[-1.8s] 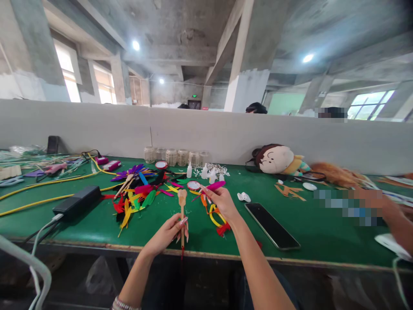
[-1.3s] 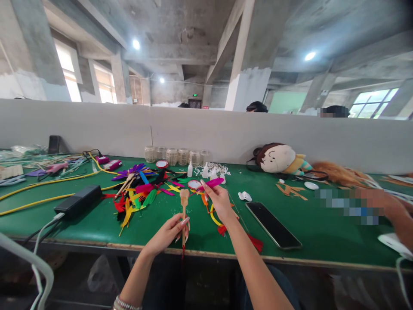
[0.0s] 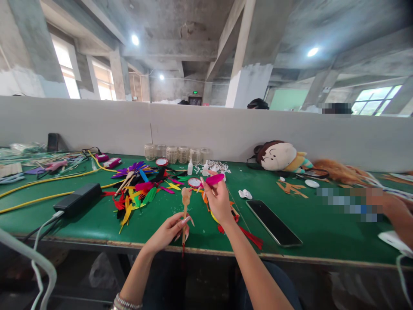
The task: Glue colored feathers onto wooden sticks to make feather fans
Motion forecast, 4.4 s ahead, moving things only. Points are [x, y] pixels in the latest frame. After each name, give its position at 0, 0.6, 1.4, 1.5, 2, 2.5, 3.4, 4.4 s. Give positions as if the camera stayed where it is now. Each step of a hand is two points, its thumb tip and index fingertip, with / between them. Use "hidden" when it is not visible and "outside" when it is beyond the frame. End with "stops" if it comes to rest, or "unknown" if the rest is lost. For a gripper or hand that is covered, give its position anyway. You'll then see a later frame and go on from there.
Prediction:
right hand: [204, 183]/[207, 170] [203, 184]/[201, 182] [197, 184]/[199, 195] [197, 184]/[199, 194] [197, 184]/[197, 192] [193, 189]/[195, 196] stops

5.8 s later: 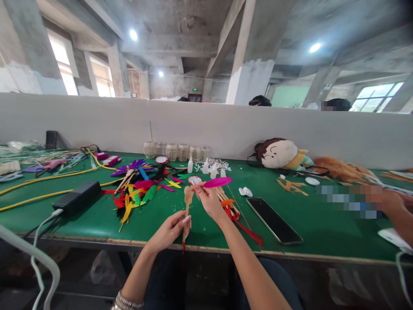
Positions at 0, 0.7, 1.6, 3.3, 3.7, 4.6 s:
wooden fan stick with red tassel: [187, 212] [187, 211] [177, 209] [172, 205] [158, 202] [163, 202]
magenta feather: [217, 183] [217, 183] [180, 170] [174, 164] [137, 187] [159, 168]
yellow feather: [175, 183] [175, 183] [175, 183] [175, 183] [175, 183] [183, 185]
left hand: [190, 217]/[190, 225] [190, 217]/[190, 225] [182, 211]/[185, 211] [178, 203]/[174, 210] [166, 197]/[167, 203] [170, 198]/[170, 207]
right hand: [194, 184]/[197, 195] [195, 184]/[198, 196] [206, 185]/[205, 204] [266, 217]/[240, 239] [174, 175]/[172, 174] [191, 179]/[189, 180]

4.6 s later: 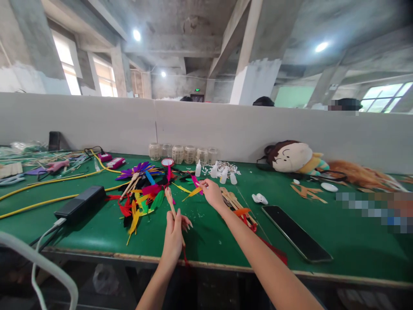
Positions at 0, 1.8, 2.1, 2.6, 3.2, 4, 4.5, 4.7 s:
wooden fan stick with red tassel: [174, 213] [178, 211] [179, 209] [189, 213] [192, 217] [190, 213] [195, 217] [195, 215]
magenta feather: [169, 175] [177, 173] [185, 173] [202, 181] [198, 185] [203, 179] [208, 181] [210, 179]
magenta feather: [196, 183] hidden [227, 193] [211, 203] [211, 203] [238, 187] [245, 187] [246, 187]
magenta feather: hidden [187, 203] [186, 215] hidden hidden hidden [183, 218] [183, 218]
yellow feather: [194, 192] [210, 219] stops
left hand: [182, 210]/[182, 219] [192, 211]/[184, 217] [189, 213]/[186, 210] [198, 215]/[196, 220] [198, 218]/[196, 226] [195, 215]/[193, 220] [204, 219]/[200, 227] [199, 216]/[201, 229]

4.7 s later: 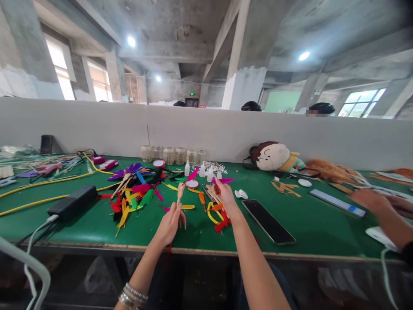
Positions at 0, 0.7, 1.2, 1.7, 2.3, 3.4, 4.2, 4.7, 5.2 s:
magenta feather: [192, 175] [205, 177] [206, 179] [205, 180] [205, 180] [205, 182] [204, 177] [211, 183] [213, 184]
magenta feather: [223, 181] [261, 178] [219, 175] [207, 178] [207, 178] [210, 178] [200, 173] [207, 179] [209, 180]
left hand: [181, 207]/[183, 218] [186, 210]/[184, 216] [187, 212]/[185, 217] [187, 212]/[185, 217] [187, 212]/[185, 217] [188, 213]/[185, 219] [186, 211]/[183, 217] [190, 214]/[187, 221] [190, 215]/[187, 220]
right hand: [216, 176]/[214, 188] [253, 168]/[245, 170] [205, 173]/[206, 173] [195, 180]/[197, 186] [197, 180]/[197, 184] [203, 178]/[206, 181] [218, 179]/[215, 185] [189, 187]/[187, 188] [189, 187]/[187, 189]

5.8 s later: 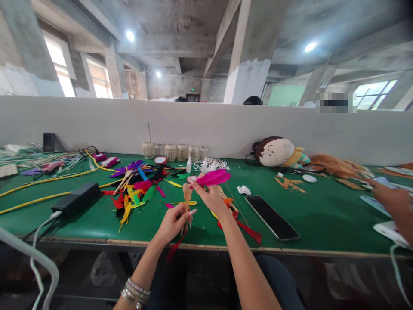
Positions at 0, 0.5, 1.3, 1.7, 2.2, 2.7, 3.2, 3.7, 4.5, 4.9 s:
right hand: [193, 182]/[191, 184] [192, 183]/[196, 189] [195, 182]/[194, 182] [195, 179]/[194, 180] [195, 180]/[194, 179] [191, 180]/[189, 182] [193, 180]/[190, 179] [192, 182]/[194, 188] [191, 182]/[198, 194] [191, 183]/[195, 191]

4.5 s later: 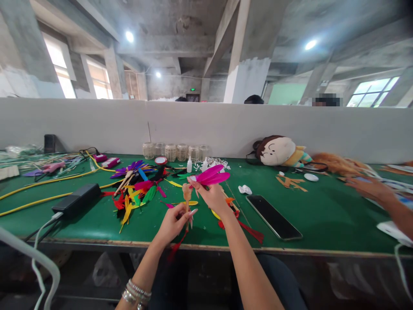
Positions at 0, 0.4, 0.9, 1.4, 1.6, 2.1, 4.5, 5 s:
wooden fan stick with red tassel: [187, 207] [187, 206] [187, 206] [187, 206] [188, 206] [187, 206] [182, 217] [182, 217]
magenta feather: [216, 178] [216, 179] [216, 179] [217, 179] [217, 179] [217, 179] [191, 188] [192, 188]
magenta feather: [210, 173] [209, 173] [210, 174] [211, 174] [211, 174] [211, 174] [189, 186] [190, 187]
left hand: [193, 212]/[190, 217] [193, 211]/[190, 217] [193, 211]/[190, 217] [194, 212]/[191, 218] [194, 212]/[191, 218] [194, 211]/[191, 218] [183, 205]/[179, 219] [165, 187]/[157, 188]
right hand: [192, 182]/[199, 194] [192, 183]/[196, 191] [191, 184]/[198, 193] [192, 183]/[192, 187] stops

